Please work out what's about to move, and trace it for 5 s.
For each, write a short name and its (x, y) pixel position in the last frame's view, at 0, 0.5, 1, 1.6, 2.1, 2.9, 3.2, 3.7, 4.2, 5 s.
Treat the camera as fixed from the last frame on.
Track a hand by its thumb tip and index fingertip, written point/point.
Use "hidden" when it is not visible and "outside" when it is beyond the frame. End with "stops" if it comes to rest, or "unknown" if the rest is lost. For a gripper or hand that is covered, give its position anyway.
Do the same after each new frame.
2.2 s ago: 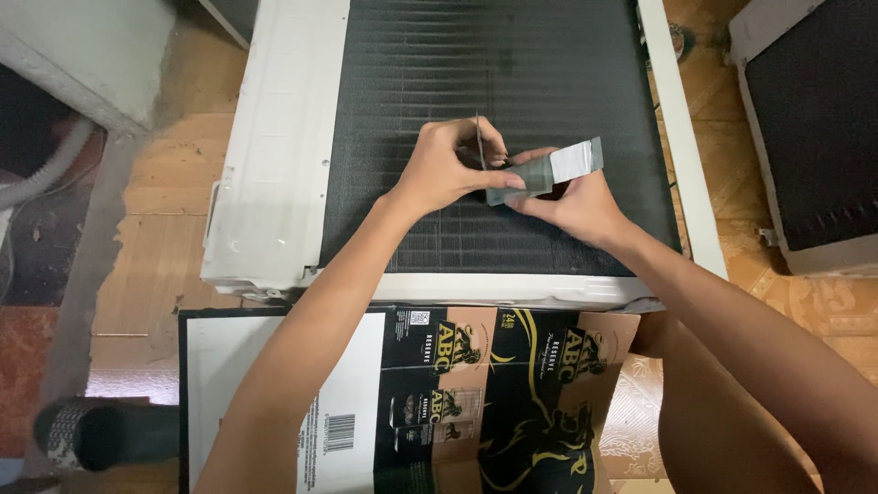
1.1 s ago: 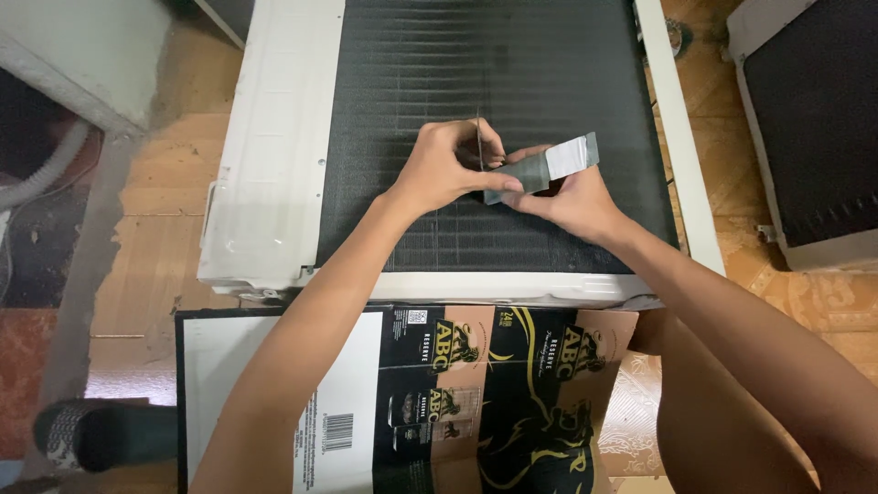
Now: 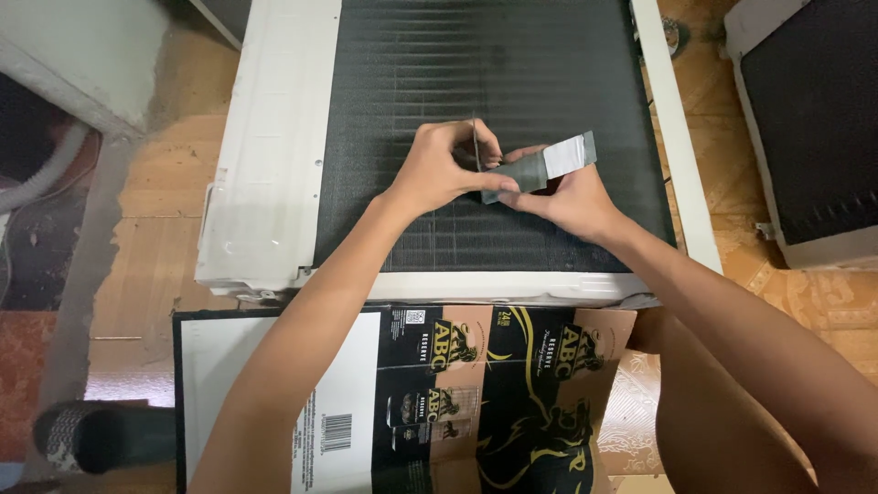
left hand: (516, 187)/(497, 157) (515, 182)/(494, 153) (516, 187)/(497, 156) (515, 186)/(497, 155) (515, 186)/(497, 155) (518, 185)/(499, 156) (514, 175)/(509, 141) (481, 215)/(493, 146) (478, 211)/(479, 165) (482, 210)/(478, 163)

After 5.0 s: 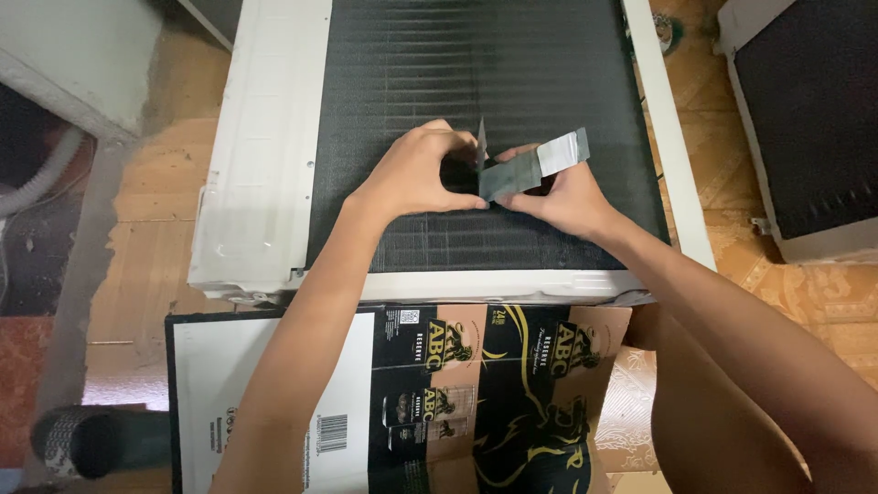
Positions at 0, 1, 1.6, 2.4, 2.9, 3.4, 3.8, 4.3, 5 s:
metal strip with white tape: (534, 165) (533, 165) (533, 166) (536, 163) (544, 160) (543, 162) (541, 161) (545, 199) (560, 248)
notched bare metal strip: (481, 145) (468, 151) (472, 153) (485, 147) (491, 114) (483, 121) (484, 122) (500, 152) (537, 192)
left hand: (476, 209)/(471, 162) (473, 202)/(476, 160) (474, 206)/(477, 164) (476, 207)/(473, 159) (494, 170)/(474, 131) (463, 112)/(476, 110) (466, 112)/(479, 115) (477, 145)/(477, 159) (522, 175)/(471, 204)
right hand: (500, 202)/(505, 162) (499, 203)/(504, 165) (500, 204)/(505, 165) (501, 200)/(502, 162) (507, 190)/(512, 156) (508, 191)/(513, 150) (516, 166)/(514, 143) (524, 206)/(527, 201) (548, 262)/(544, 241)

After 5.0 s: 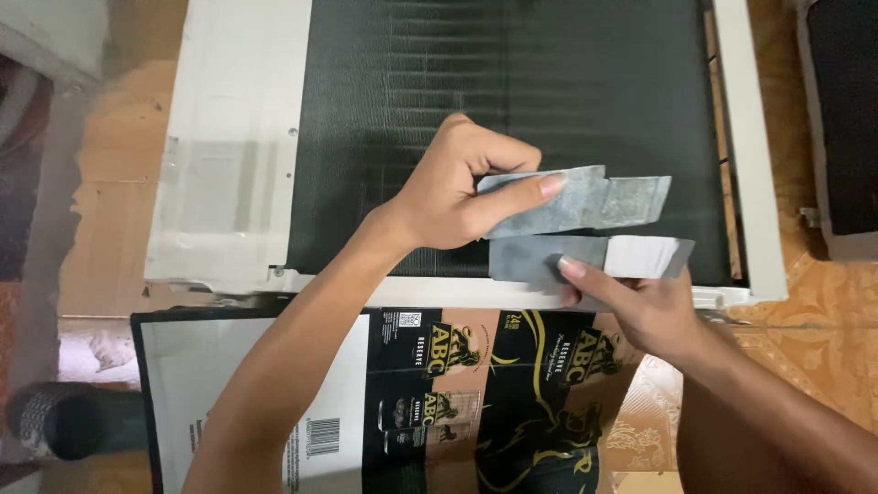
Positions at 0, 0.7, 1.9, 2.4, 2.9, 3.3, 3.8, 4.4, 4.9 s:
notched bare metal strip: (573, 200) (573, 200) (569, 203) (570, 179) (565, 196) (566, 196) (569, 199) (571, 194) (572, 189)
left hand: (555, 176)/(486, 209) (558, 184)/(483, 204) (559, 186)/(482, 205) (546, 163)/(486, 193) (539, 197)/(493, 210) (535, 192)/(496, 208) (539, 194)/(504, 215) (546, 181)/(500, 211) (544, 173)/(501, 206)
right hand: (573, 273)/(571, 248) (578, 280)/(579, 253) (575, 279)/(579, 268) (589, 266)/(587, 226) (578, 255)/(576, 222) (576, 250)/(574, 233) (567, 256)/(572, 238) (582, 257)/(581, 219) (579, 243)/(580, 221)

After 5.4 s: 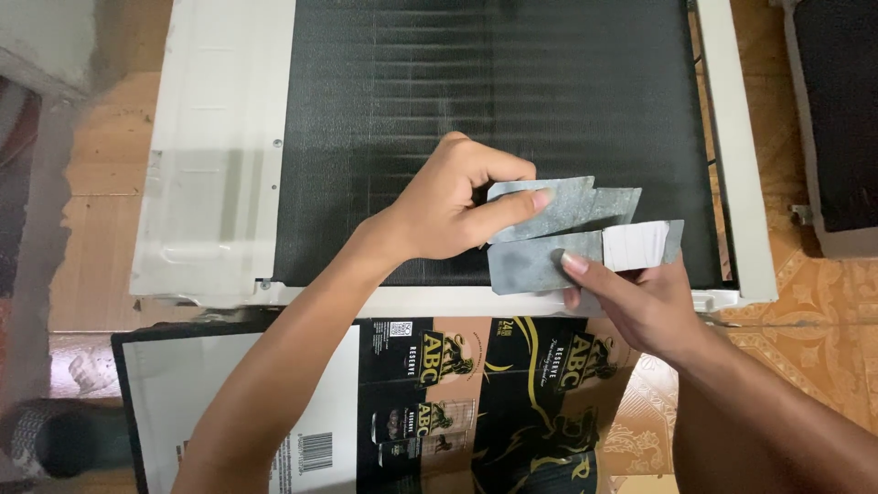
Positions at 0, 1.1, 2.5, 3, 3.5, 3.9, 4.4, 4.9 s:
metal strip with white tape: (584, 255) (787, 218) (669, 280) (681, 271) (663, 280) (664, 282) (665, 282) (655, 281)
notched bare metal strip: (562, 207) (545, 203) (591, 175) (610, 153) (594, 171) stops
left hand: (537, 193)/(495, 224) (529, 192)/(472, 213) (538, 210)/(560, 184) (547, 185)/(569, 143) (537, 188)/(558, 169) (542, 196)/(562, 182) (532, 170)/(550, 142) (537, 189)/(560, 178)
right hand: (564, 256)/(567, 235) (837, 211)/(803, 156) (606, 245)/(641, 257) (622, 222)/(658, 244) (611, 239)/(641, 257) (613, 244)/(640, 256) (609, 245)/(641, 263) (604, 238)/(634, 264)

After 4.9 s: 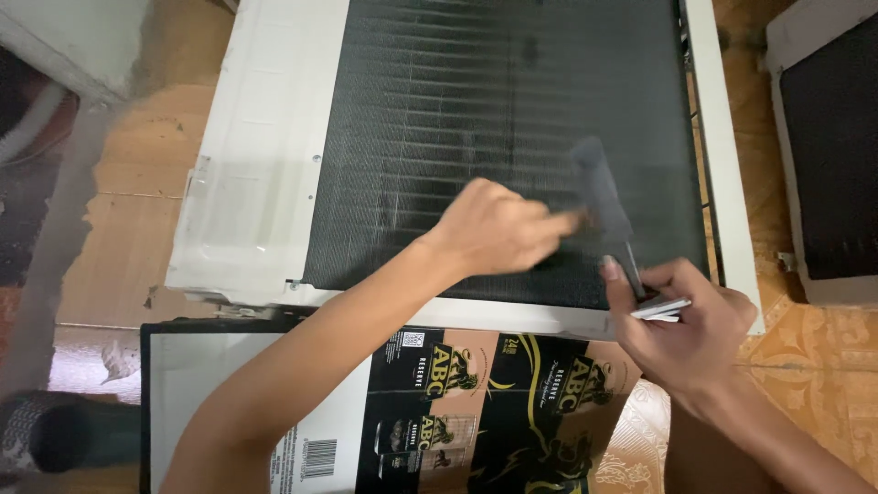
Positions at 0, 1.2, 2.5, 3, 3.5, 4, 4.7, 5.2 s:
metal strip with white tape: (658, 309) (708, 278) (493, 285) (715, 137) outside (733, 127) (609, 172) (629, 186)
notched bare metal strip: (606, 206) (629, 201) (435, 238) outside outside outside (550, 97) (586, 127)
flattened ABC cardboard box: (388, 413) (388, 413) (379, 438) (322, 412) outside outside outside (105, 142)
left hand: (552, 220)/(573, 211) (523, 159)/(567, 138) (182, 390)/(137, 352) outside (416, 340)/(440, 312) (279, 310)/(240, 301) outside (129, 359)/(80, 325)
right hand: (613, 268)/(639, 292) (640, 258)/(665, 271) (508, 281)/(501, 264) (631, 97)/(670, 123) outside (694, 79)/(747, 90) (596, 150)/(617, 142) (620, 171)/(645, 173)

